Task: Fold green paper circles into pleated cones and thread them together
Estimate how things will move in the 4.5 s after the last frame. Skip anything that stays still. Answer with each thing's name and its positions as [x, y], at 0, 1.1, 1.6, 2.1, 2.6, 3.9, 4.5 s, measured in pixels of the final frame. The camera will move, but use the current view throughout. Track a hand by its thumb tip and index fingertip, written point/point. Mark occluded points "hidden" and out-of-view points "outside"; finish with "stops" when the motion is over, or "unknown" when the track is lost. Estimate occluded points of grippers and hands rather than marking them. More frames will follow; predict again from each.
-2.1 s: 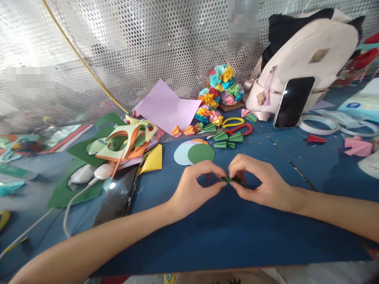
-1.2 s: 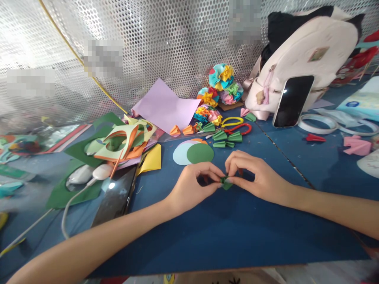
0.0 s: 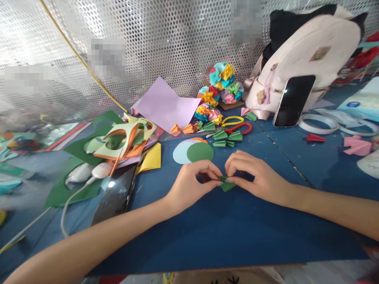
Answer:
green pleated paper cone: [226, 185] [226, 186] [223, 184] [227, 183] [227, 183] [218, 179] [216, 178]
left hand: [221, 182]/[221, 177] [221, 180]/[223, 180] [219, 177]/[222, 180] [222, 190]/[224, 192] [226, 194]/[222, 197] [218, 171]/[214, 170] [211, 169]/[216, 171]
right hand: [227, 178]/[233, 181] [228, 180]/[234, 184] [227, 180]/[230, 179] [234, 177]/[234, 183] [233, 179]/[239, 186] [236, 170]/[232, 166] [235, 167]/[233, 168]

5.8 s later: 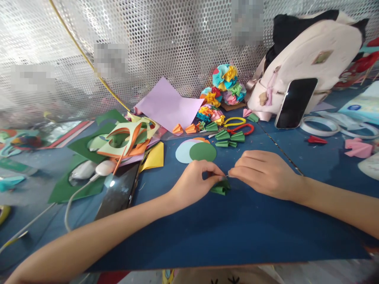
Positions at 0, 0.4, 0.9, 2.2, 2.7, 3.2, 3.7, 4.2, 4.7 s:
green pleated paper cone: [221, 187] [222, 191] [228, 192] [227, 188] [224, 186] [225, 186] [226, 186] [224, 185] [224, 189]
sewing needle: [227, 176] [228, 176] [240, 175] [234, 175] [231, 164] [233, 168] [228, 172] [227, 173] [227, 176]
right hand: [236, 173]/[232, 175] [236, 175]/[233, 174] [226, 183]/[229, 180] [232, 178]/[233, 179] [244, 148]/[249, 153] [235, 162]/[242, 166] [231, 167]/[238, 170] [231, 169]/[236, 172] [231, 174]/[234, 176]

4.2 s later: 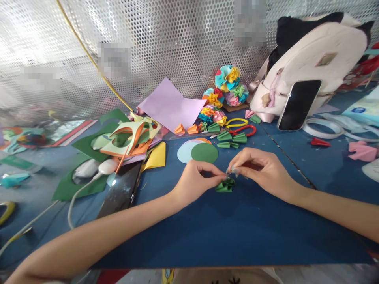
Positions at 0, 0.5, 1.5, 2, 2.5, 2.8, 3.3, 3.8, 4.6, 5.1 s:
green pleated paper cone: [226, 185] [226, 189] [227, 200] [227, 193] [228, 192] [228, 191] [228, 190] [228, 187] stops
sewing needle: [229, 174] [229, 177] [230, 184] [235, 180] [237, 178] [236, 182] [234, 181] [233, 181] [232, 181] [239, 179]
left hand: [228, 178]/[228, 181] [225, 180]/[228, 184] [230, 195]/[222, 191] [226, 184]/[222, 178] [228, 186]/[227, 187] [228, 187]/[223, 187] [223, 183]/[228, 186] stops
right hand: [234, 169]/[238, 172] [234, 174]/[236, 177] [235, 180]/[237, 184] [231, 181]/[231, 184] [234, 181]/[233, 182] [232, 182]/[231, 184] [234, 182]/[231, 182] [234, 180]/[232, 184] [232, 181]/[234, 183] [234, 183]/[234, 186]

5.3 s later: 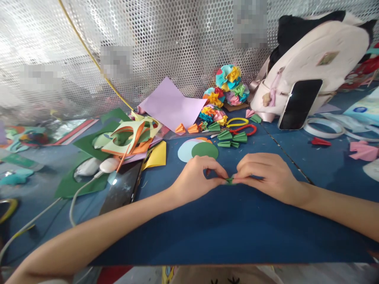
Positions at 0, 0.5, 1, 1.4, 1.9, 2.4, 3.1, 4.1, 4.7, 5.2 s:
green pleated paper cone: [230, 181] [227, 176] [232, 175] [231, 179] [232, 177] [230, 177] [230, 188] [221, 179] [218, 180] [218, 181]
green pleated paper cone: [224, 144] [224, 144] [224, 144] [224, 144] [224, 144] [224, 144] [224, 144] [231, 168] [221, 177] [220, 177]
left hand: [225, 180]/[228, 181] [218, 177]/[222, 179] [227, 180]/[226, 178] [226, 174]/[228, 173] [227, 176]/[233, 175] [221, 177]/[228, 177] [220, 185]/[230, 186] [216, 179]/[220, 179] stops
right hand: [235, 180]/[237, 181] [242, 153]/[249, 165] [236, 175]/[235, 170] [237, 175]/[234, 173] [240, 172]/[237, 172] [239, 177]/[233, 172] [237, 171]/[234, 166] [239, 168]/[233, 167] [233, 181]/[223, 182] [232, 185]/[220, 182]

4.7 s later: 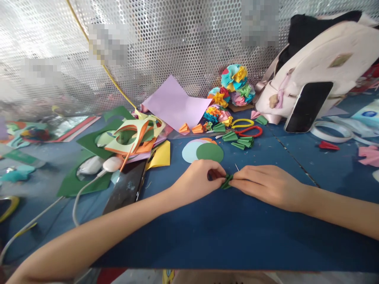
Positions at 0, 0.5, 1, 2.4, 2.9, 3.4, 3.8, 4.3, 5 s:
green pleated paper cone: [225, 182] [225, 183] [226, 185] [226, 185] [230, 181] [235, 183] [234, 182] [234, 186] [232, 185]
green pleated paper cone: [229, 180] [229, 180] [231, 188] [230, 187] [235, 181] [239, 183] [239, 183] [240, 188] [238, 186]
left hand: [221, 180]/[227, 181] [221, 182]/[227, 181] [221, 179]/[228, 181] [220, 187]/[227, 184] [220, 179]/[230, 178] [226, 180]/[234, 181] [230, 184]/[235, 179] [236, 179]/[234, 179] [229, 177]/[236, 177]
right hand: [242, 185]/[231, 185] [240, 188]/[228, 185] [240, 189]/[233, 188] [238, 185]/[231, 186] [245, 185]/[242, 184] [241, 183]/[242, 176] [240, 178]/[243, 179] [240, 181]/[246, 185] [238, 182]/[246, 184]

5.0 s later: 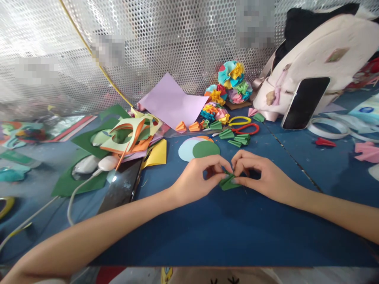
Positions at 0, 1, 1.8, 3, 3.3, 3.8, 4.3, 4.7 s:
green pleated paper cone: [227, 182] [229, 185] [233, 190] [233, 187] [234, 189] [235, 191] stops
green pleated paper cone: [232, 184] [234, 186] [239, 192] [240, 188] [240, 190] [241, 192] stops
left hand: [224, 174]/[231, 174] [226, 177]/[231, 176] [230, 184]/[228, 179] [230, 183]/[233, 175] [231, 185]/[234, 177] [233, 187]/[233, 178] [232, 190]/[232, 177] [238, 195]/[235, 168]

